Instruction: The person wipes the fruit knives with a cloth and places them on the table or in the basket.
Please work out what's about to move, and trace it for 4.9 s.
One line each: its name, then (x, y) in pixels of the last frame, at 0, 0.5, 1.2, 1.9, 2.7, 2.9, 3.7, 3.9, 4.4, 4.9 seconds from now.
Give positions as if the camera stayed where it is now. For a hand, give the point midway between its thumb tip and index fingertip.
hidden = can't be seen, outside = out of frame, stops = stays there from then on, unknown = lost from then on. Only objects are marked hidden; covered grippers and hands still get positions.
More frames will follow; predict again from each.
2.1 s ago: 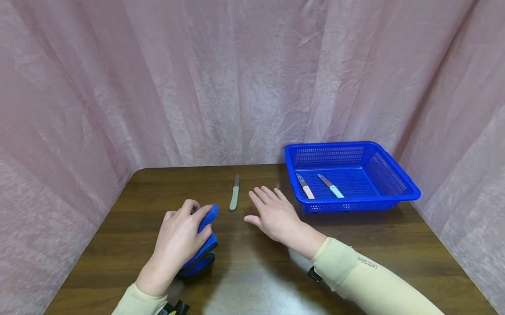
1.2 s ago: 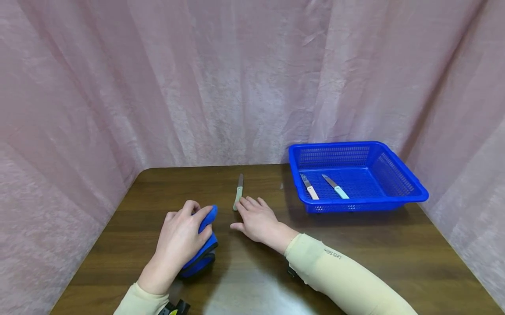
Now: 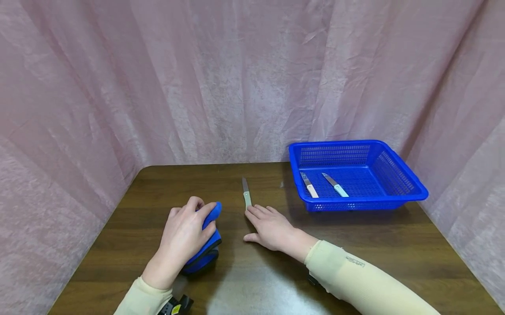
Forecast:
green-handled fruit knife: (247, 195) (254, 202) (267, 208) (272, 211) (272, 212) (272, 212) (274, 212) (273, 211) (271, 204) (269, 200)
blue cloth with black trim: (210, 238) (216, 237) (235, 230) (237, 230) (238, 231) (237, 231) (238, 230) (237, 230) (236, 228) (240, 224)
left hand: (213, 212) (219, 211) (237, 205) (240, 206) (241, 207) (241, 206) (241, 206) (241, 205) (239, 204) (243, 199)
right hand: (243, 224) (255, 232) (274, 239) (275, 222) (274, 221) (275, 220) (283, 215) (282, 214) (277, 207) (274, 204)

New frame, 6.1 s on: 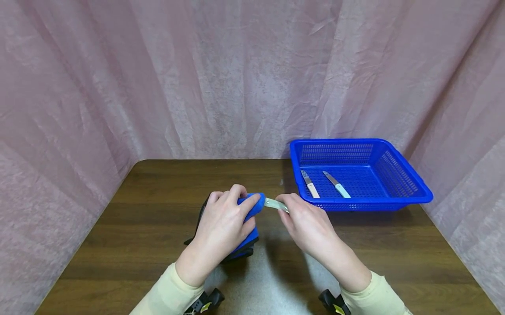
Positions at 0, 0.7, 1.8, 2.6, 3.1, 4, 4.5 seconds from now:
blue cloth with black trim: (247, 229) (243, 228) (234, 223) (234, 222) (247, 231) (246, 231) (240, 228)
left hand: (253, 204) (248, 201) (238, 196) (237, 195) (252, 205) (251, 205) (245, 202)

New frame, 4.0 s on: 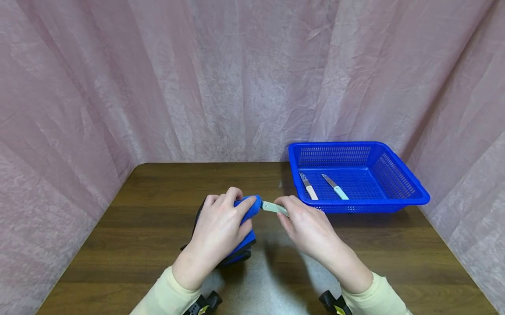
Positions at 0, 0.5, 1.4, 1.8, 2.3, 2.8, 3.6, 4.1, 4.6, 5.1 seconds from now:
blue cloth with black trim: (245, 232) (239, 229) (233, 226) (230, 225) (228, 224) (228, 223) (229, 223) stops
left hand: (250, 207) (244, 203) (237, 200) (234, 198) (231, 198) (231, 196) (232, 195) (232, 195) (232, 195) (236, 197)

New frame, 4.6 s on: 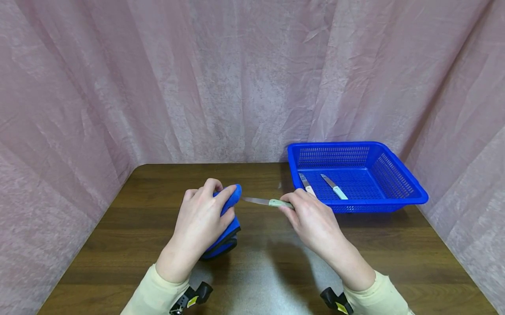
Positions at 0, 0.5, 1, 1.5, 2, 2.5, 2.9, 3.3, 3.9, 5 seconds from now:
green-handled fruit knife: (271, 202) (271, 203) (268, 210) stops
blue cloth with black trim: (229, 223) (232, 225) (244, 232) (248, 236) (246, 236) (242, 233) (238, 230) (234, 228) (230, 225) (247, 235)
left hand: (232, 195) (236, 198) (248, 207) (254, 212) (252, 211) (247, 208) (242, 205) (238, 202) (233, 198) (253, 211)
right hand: (277, 205) (277, 208) (274, 215) stops

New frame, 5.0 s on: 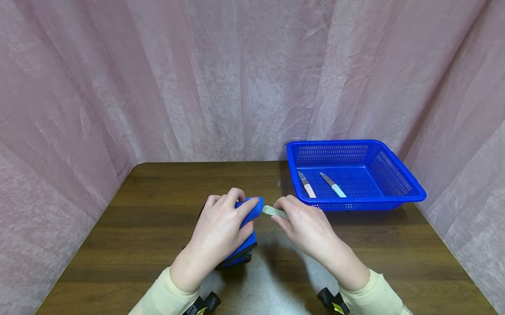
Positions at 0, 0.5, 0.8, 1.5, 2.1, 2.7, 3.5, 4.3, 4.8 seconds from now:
green-handled fruit knife: (267, 209) (267, 210) (266, 209) (267, 208) (268, 208) (268, 207) (268, 206) (273, 199) (287, 191)
blue cloth with black trim: (245, 233) (245, 234) (243, 232) (237, 228) (233, 226) (229, 224) (227, 222) (229, 220) (233, 222)
left hand: (251, 209) (253, 210) (250, 208) (242, 203) (237, 200) (233, 197) (230, 194) (231, 193) (236, 195)

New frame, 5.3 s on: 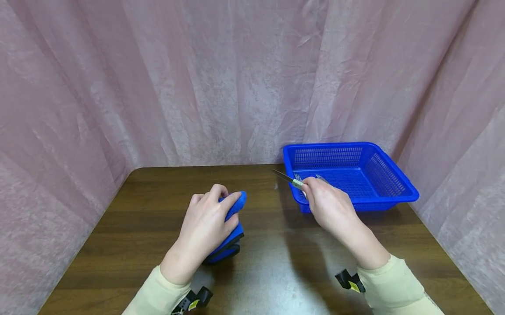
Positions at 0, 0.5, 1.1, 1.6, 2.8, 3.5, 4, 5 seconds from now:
green-handled fruit knife: (296, 182) (308, 178) (315, 171) (321, 172) (318, 179) (319, 186) stops
blue cloth with black trim: (233, 228) (232, 229) (235, 232) (237, 235) (236, 239) (236, 240) stops
left hand: (236, 202) (235, 204) (238, 207) (241, 210) (241, 213) (242, 215) stops
right hand: (301, 189) (312, 179) (320, 176) (325, 180) (321, 189) (322, 194) (320, 194) (319, 189)

